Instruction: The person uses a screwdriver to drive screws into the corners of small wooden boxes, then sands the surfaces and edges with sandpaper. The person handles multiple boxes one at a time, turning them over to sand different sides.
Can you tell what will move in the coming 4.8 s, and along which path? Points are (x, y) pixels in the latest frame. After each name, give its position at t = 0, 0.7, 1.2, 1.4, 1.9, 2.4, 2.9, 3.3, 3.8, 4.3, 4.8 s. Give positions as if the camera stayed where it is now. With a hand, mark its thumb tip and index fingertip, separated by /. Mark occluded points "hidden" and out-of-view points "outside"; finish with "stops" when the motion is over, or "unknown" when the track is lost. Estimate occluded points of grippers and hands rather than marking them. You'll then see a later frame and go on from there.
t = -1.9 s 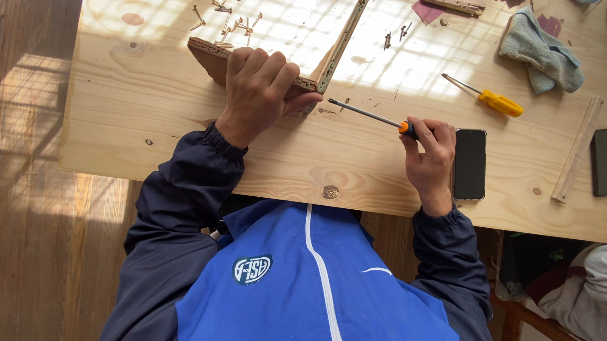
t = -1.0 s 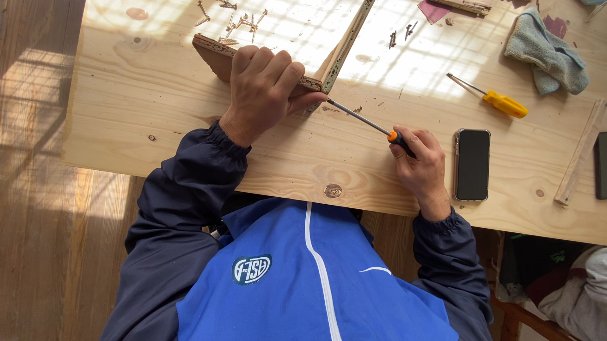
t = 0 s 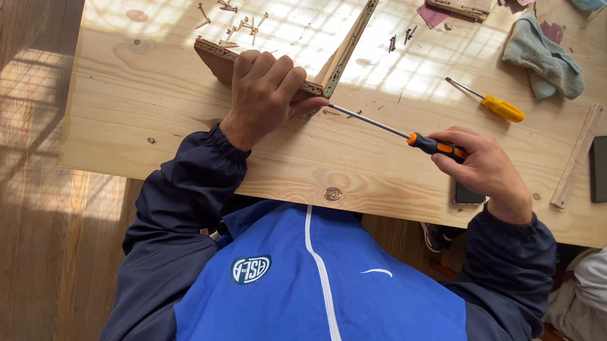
left hand: (333, 100)/(295, 82) (331, 96)/(294, 80) (331, 95)/(307, 63) (330, 93)/(321, 60) (330, 91)/(340, 75) stops
right hand: (438, 157)/(425, 143) (433, 147)/(438, 132) (430, 155)/(434, 139) (429, 161)/(429, 145) (419, 160)/(421, 149) (408, 169)/(412, 164) (420, 155)/(422, 150) (429, 138)/(448, 142) (428, 163)/(431, 168) (439, 158)/(438, 155) (438, 161)/(435, 158)

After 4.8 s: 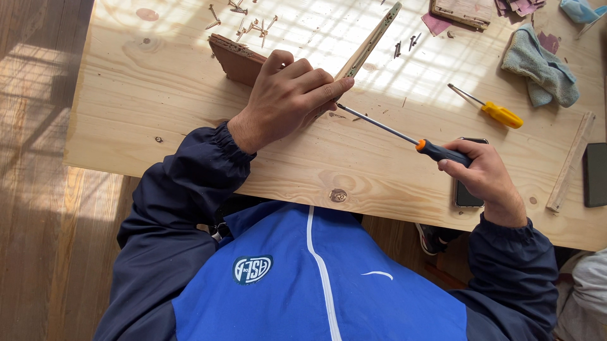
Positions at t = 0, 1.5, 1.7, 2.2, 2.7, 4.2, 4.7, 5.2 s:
black and orange screwdriver: (415, 143) (403, 152) (401, 156) (414, 147) (407, 148) (417, 142) stops
right hand: (441, 164)/(438, 161) (418, 179)/(421, 173) (419, 177)/(405, 177) (428, 157)/(444, 139) (418, 170)/(419, 158) (433, 153)/(450, 154) (432, 155)/(440, 140) (441, 159)/(442, 140)

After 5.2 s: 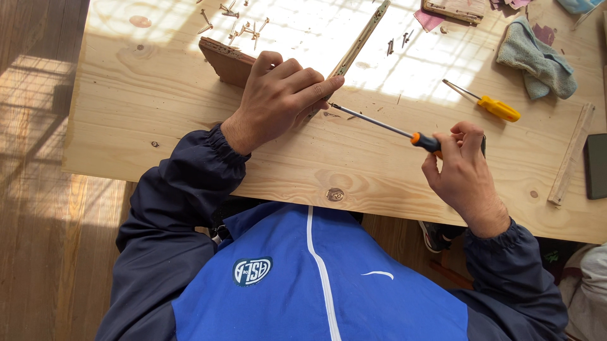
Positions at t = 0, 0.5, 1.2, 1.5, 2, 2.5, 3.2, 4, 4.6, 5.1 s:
black and orange screwdriver: (410, 136) (401, 140) (413, 141) (414, 142) (424, 135) (411, 139) stops
right hand: (436, 154)/(436, 136) (425, 153)/(432, 145) (434, 157)/(437, 149) (435, 158)/(440, 150) (457, 153)/(461, 143) (426, 156)/(447, 148) (431, 150)/(440, 136) (423, 150)/(436, 139) (426, 145)/(435, 131) (433, 153)/(434, 135)

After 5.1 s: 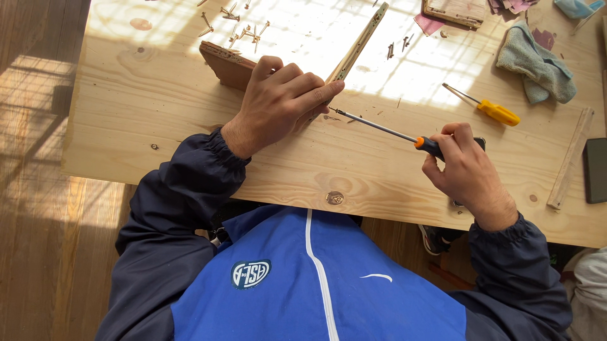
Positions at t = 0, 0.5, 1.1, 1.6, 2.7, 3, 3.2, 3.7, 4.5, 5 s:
black and orange screwdriver: (414, 140) (420, 141) (413, 153) (418, 138) (425, 110) hidden hidden (336, 74) (377, 92) (332, 85)
pale plywood panel: (345, 62) (348, 61) (348, 61) (346, 62) (342, 62) (343, 60) (342, 59) (335, 58) stops
small metal screw: (333, 109) (335, 109) (335, 108) (335, 109) (334, 108) (332, 109) (336, 108) (344, 108) (395, 60) (395, 60)
left hand: (333, 97)/(342, 81) (335, 99)/(344, 81) (335, 100)/(345, 80) (334, 100)/(344, 80) (334, 99)/(341, 81) (333, 98)/(340, 81) (329, 91)/(338, 81) (334, 101)/(339, 84) (332, 103)/(340, 84) (317, 93)/(336, 80)
right hand: (433, 157)/(434, 138) (430, 154)/(440, 142) (420, 167)/(420, 171) (426, 157)/(435, 131) (409, 129)/(410, 124) (351, 100)/(337, 103) (337, 100)/(338, 113) (344, 116)/(351, 112) (371, 101)/(373, 97) (338, 73)/(327, 69)

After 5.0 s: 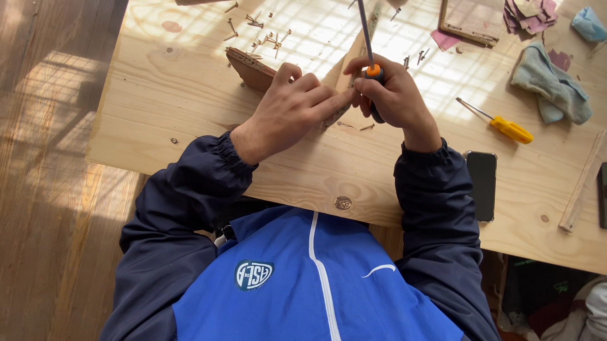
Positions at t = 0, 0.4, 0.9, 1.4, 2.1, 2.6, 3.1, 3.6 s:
black and orange screwdriver: (372, 62) (398, 73) (397, 87) (402, 93) (405, 100) (438, 67) stops
reddish-brown wooden panel: (267, 81) (222, 21) outside outside hidden hidden hidden hidden
pale plywood panel: (353, 64) (366, 79) (357, 83) (341, 86) outside outside outside outside
left hand: (335, 98)/(355, 86) outside outside (325, 69)/(310, 57) outside outside outside (368, 62)/(367, 49)
right hand: (356, 80)/(346, 76) (372, 93)/(374, 91) (373, 106)/(374, 106) (367, 113)/(367, 110) (400, 119)/(401, 105) (468, 176)/(506, 169) (460, 172)/(502, 164) (374, 136)/(390, 117)

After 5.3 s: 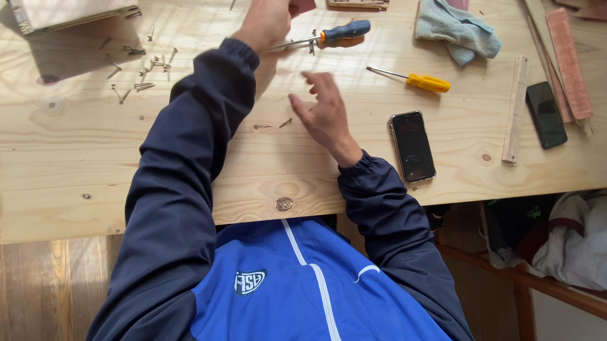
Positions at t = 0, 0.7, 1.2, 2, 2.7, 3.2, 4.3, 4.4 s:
pale plywood panel: (74, 11) (74, 13) (96, 30) (204, 180) (193, 186) (191, 193) (177, 202) (183, 202)
maroon sandpaper piece: hidden (306, 85) (254, 162) (264, 146) (239, 163) (221, 176) (199, 226) (207, 187)
right hand: (291, 96)/(305, 75) (315, 77)/(315, 85) (260, 151)/(263, 153) (267, 139)/(261, 137) (250, 224)/(233, 217) (245, 169)/(234, 164) (227, 224)/(214, 220) (234, 183)/(223, 179)

